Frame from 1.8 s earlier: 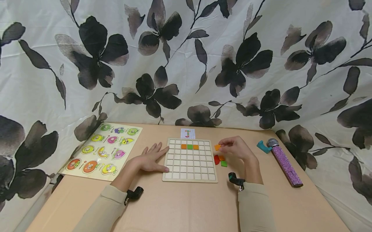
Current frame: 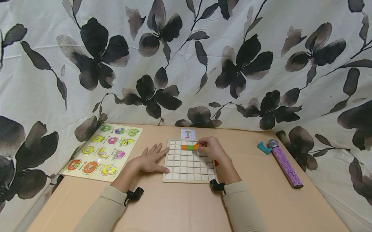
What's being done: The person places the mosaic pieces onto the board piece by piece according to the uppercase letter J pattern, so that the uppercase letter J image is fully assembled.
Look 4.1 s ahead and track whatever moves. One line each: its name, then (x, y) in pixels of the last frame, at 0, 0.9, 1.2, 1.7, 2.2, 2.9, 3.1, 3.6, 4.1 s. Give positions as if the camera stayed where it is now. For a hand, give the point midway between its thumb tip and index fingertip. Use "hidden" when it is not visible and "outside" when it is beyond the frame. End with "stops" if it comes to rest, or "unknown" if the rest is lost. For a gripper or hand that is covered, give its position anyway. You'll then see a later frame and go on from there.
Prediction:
orange square tile: (196, 146) (191, 151) stops
right hand: (195, 148) (190, 151) (190, 153) (190, 153) (189, 154) (189, 155) (190, 153) (193, 148) (199, 146)

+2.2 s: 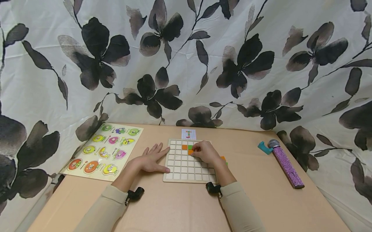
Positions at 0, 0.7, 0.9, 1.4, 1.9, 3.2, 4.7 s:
right hand: (190, 154) (190, 154) (190, 153) (193, 148) (200, 146) (221, 156) (223, 165)

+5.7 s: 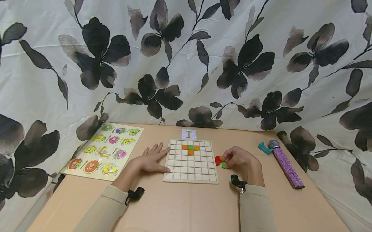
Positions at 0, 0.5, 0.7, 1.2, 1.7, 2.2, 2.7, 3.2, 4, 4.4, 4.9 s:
green square tile: (224, 165) (225, 166) (225, 165) (221, 159) (217, 156) (210, 153) (205, 152) (200, 152) (194, 155) (193, 157) (192, 158)
right hand: (223, 165) (224, 165) (224, 164) (222, 159) (218, 157) (210, 154) (205, 153) (200, 153) (194, 157) (193, 159) (191, 160)

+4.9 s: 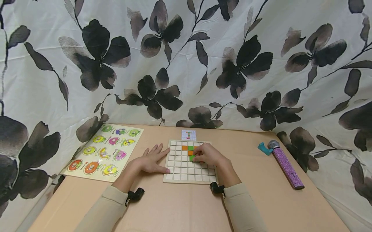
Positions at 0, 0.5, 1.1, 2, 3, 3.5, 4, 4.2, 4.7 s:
right hand: (191, 160) (190, 160) (190, 161) (192, 156) (208, 147) (216, 146) (219, 151) (220, 154) (219, 157)

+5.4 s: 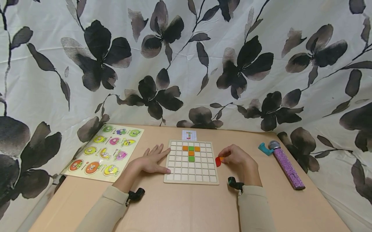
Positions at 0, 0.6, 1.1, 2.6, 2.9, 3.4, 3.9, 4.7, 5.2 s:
orange square tile: (222, 159) (224, 158) (223, 157) (213, 151) (210, 152) (203, 154) (197, 158) (193, 163) (192, 164)
right hand: (220, 160) (221, 159) (222, 157) (213, 153) (209, 154) (203, 155) (196, 160) (192, 165) (191, 166)

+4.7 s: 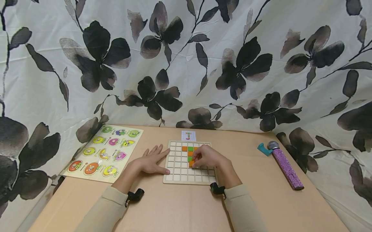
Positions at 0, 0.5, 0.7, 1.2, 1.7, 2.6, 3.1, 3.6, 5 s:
right hand: (191, 166) (191, 166) (190, 167) (191, 167) (191, 167) (196, 154) (204, 150) (212, 150) (215, 160)

